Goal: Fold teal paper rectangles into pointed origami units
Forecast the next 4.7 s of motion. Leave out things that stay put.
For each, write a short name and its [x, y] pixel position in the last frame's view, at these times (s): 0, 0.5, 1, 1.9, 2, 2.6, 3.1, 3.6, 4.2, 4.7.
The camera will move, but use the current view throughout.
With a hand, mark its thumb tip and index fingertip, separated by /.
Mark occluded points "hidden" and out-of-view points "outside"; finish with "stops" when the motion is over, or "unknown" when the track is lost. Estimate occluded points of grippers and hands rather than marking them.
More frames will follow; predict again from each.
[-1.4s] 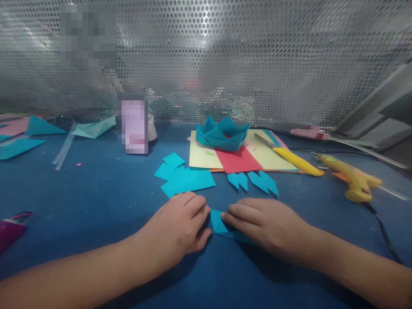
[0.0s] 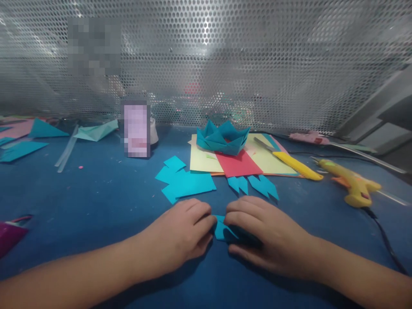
teal paper origami unit: [224, 228] [226, 226] [230, 229] [225, 229] [225, 229] [220, 227] [219, 225] [220, 224] [218, 224] [216, 223]
left hand: [212, 230]/[217, 225] [210, 236]/[214, 240] [213, 245]/[224, 240] [204, 228]/[224, 234] [204, 227]/[223, 237] [209, 225]/[218, 232] [210, 227]/[220, 228] [210, 230]/[214, 233] [210, 231]/[214, 233] [207, 231]/[213, 223]
right hand: [229, 247]/[223, 229] [233, 226]/[234, 218] [239, 216]/[234, 225] [236, 233]/[233, 231] [236, 228]/[234, 231] [230, 242]/[225, 233] [224, 235]/[224, 240] [227, 236]/[228, 238] [222, 228]/[224, 233] [223, 222]/[228, 228]

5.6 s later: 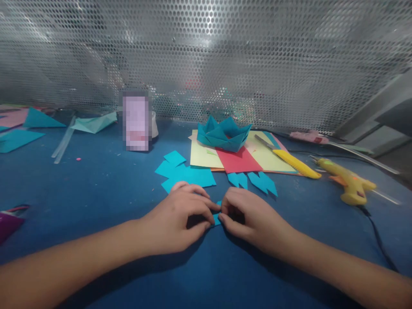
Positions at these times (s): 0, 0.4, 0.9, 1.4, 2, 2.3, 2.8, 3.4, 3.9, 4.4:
left hand: [209, 221]/[213, 228] [211, 223]/[214, 224] [207, 225]/[215, 233] [200, 229]/[202, 241] [202, 225]/[216, 231] [209, 233]/[222, 229] [217, 221]/[218, 227] [221, 228]/[214, 231] [216, 223]/[216, 227] [215, 225]/[215, 227]
right hand: [226, 215]/[228, 220] [226, 215]/[227, 218] [228, 212]/[224, 214] [233, 211]/[227, 219] [236, 224]/[213, 229] [247, 212]/[234, 225] [233, 220]/[226, 221] [227, 221]/[226, 231] [227, 219]/[227, 225] [226, 218]/[226, 224]

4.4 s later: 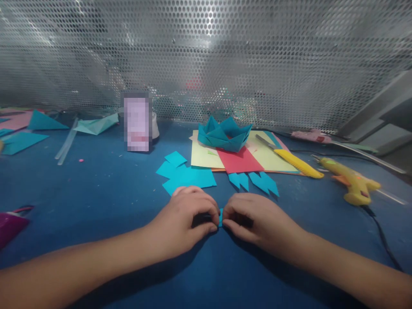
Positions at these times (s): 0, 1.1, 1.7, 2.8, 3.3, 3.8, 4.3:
left hand: [216, 226]/[216, 228] [215, 222]/[219, 217] [216, 226]/[219, 221] [216, 225]/[220, 226] [215, 229]/[221, 222] [211, 227]/[219, 228] [200, 233]/[215, 243]

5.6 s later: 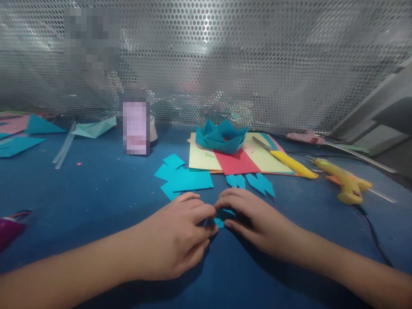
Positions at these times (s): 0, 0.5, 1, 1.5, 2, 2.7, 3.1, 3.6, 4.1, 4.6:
left hand: [210, 238]/[217, 238] [211, 237]/[217, 233] [201, 236]/[210, 236] [201, 237]/[212, 231] [203, 233]/[205, 234] [206, 234]/[207, 233] [203, 234]/[204, 234] [205, 242]/[205, 234] [204, 225]/[196, 223] [160, 154]/[147, 139]
right hand: [228, 218]/[214, 213] [225, 220]/[221, 219] [226, 219]/[225, 225] [222, 218]/[219, 225] [225, 228]/[220, 232] [225, 227]/[219, 234] [224, 230]/[223, 236] [230, 241]/[224, 244] [225, 238]/[228, 243] [228, 238]/[226, 242]

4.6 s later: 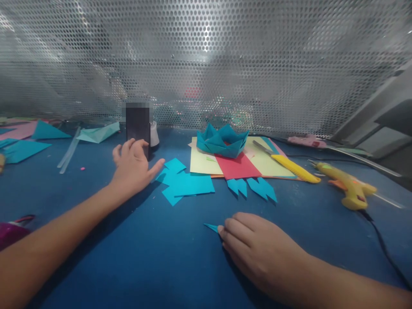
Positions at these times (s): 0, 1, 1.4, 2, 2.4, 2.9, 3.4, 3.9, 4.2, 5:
teal paper origami unit: [216, 228] [219, 229] [220, 231] [225, 233] [232, 230] [216, 216] [215, 220] [217, 220] [215, 219] [234, 213]
left hand: [161, 160]/[150, 146] [203, 226]/[219, 230] [202, 238]/[200, 247] [208, 236]/[208, 237] [224, 240]/[226, 238] [231, 224]/[213, 224] [233, 235]/[206, 232] [228, 226]/[208, 238] [221, 213]/[210, 236] [223, 228]/[221, 208]
right hand: [228, 244]/[226, 249] [227, 238]/[229, 246] [228, 237]/[238, 246] [236, 249]/[228, 224] [241, 238]/[232, 234] [223, 234]/[229, 221] [214, 246]/[235, 256] [213, 247]/[234, 259] [212, 248]/[233, 257] [233, 218]/[228, 217]

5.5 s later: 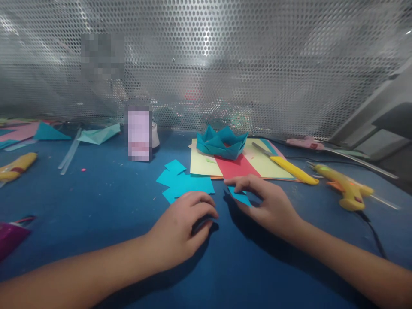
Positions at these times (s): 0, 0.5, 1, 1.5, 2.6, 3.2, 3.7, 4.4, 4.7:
teal paper origami unit: [239, 197] [230, 191] [228, 187] [228, 183] [247, 190] hidden hidden hidden hidden
teal paper rectangle: [194, 185] [194, 185] [194, 185] [194, 185] [194, 185] [194, 185] [194, 185] [197, 192] [204, 189]
left hand: [209, 222]/[220, 224] [209, 227]/[220, 229] [211, 226]/[219, 231] [209, 227]/[217, 230] [206, 224]/[216, 229] [207, 224]/[215, 229] [201, 216]/[212, 217] [197, 201]/[191, 181] [196, 193]/[197, 193]
right hand: [237, 195]/[237, 194] [236, 192]/[231, 196] [227, 196]/[223, 190] [234, 192]/[229, 187] [246, 187]/[243, 190] [239, 190]/[238, 188] [241, 185]/[237, 187] [237, 197]/[231, 193] [231, 207]/[225, 190]

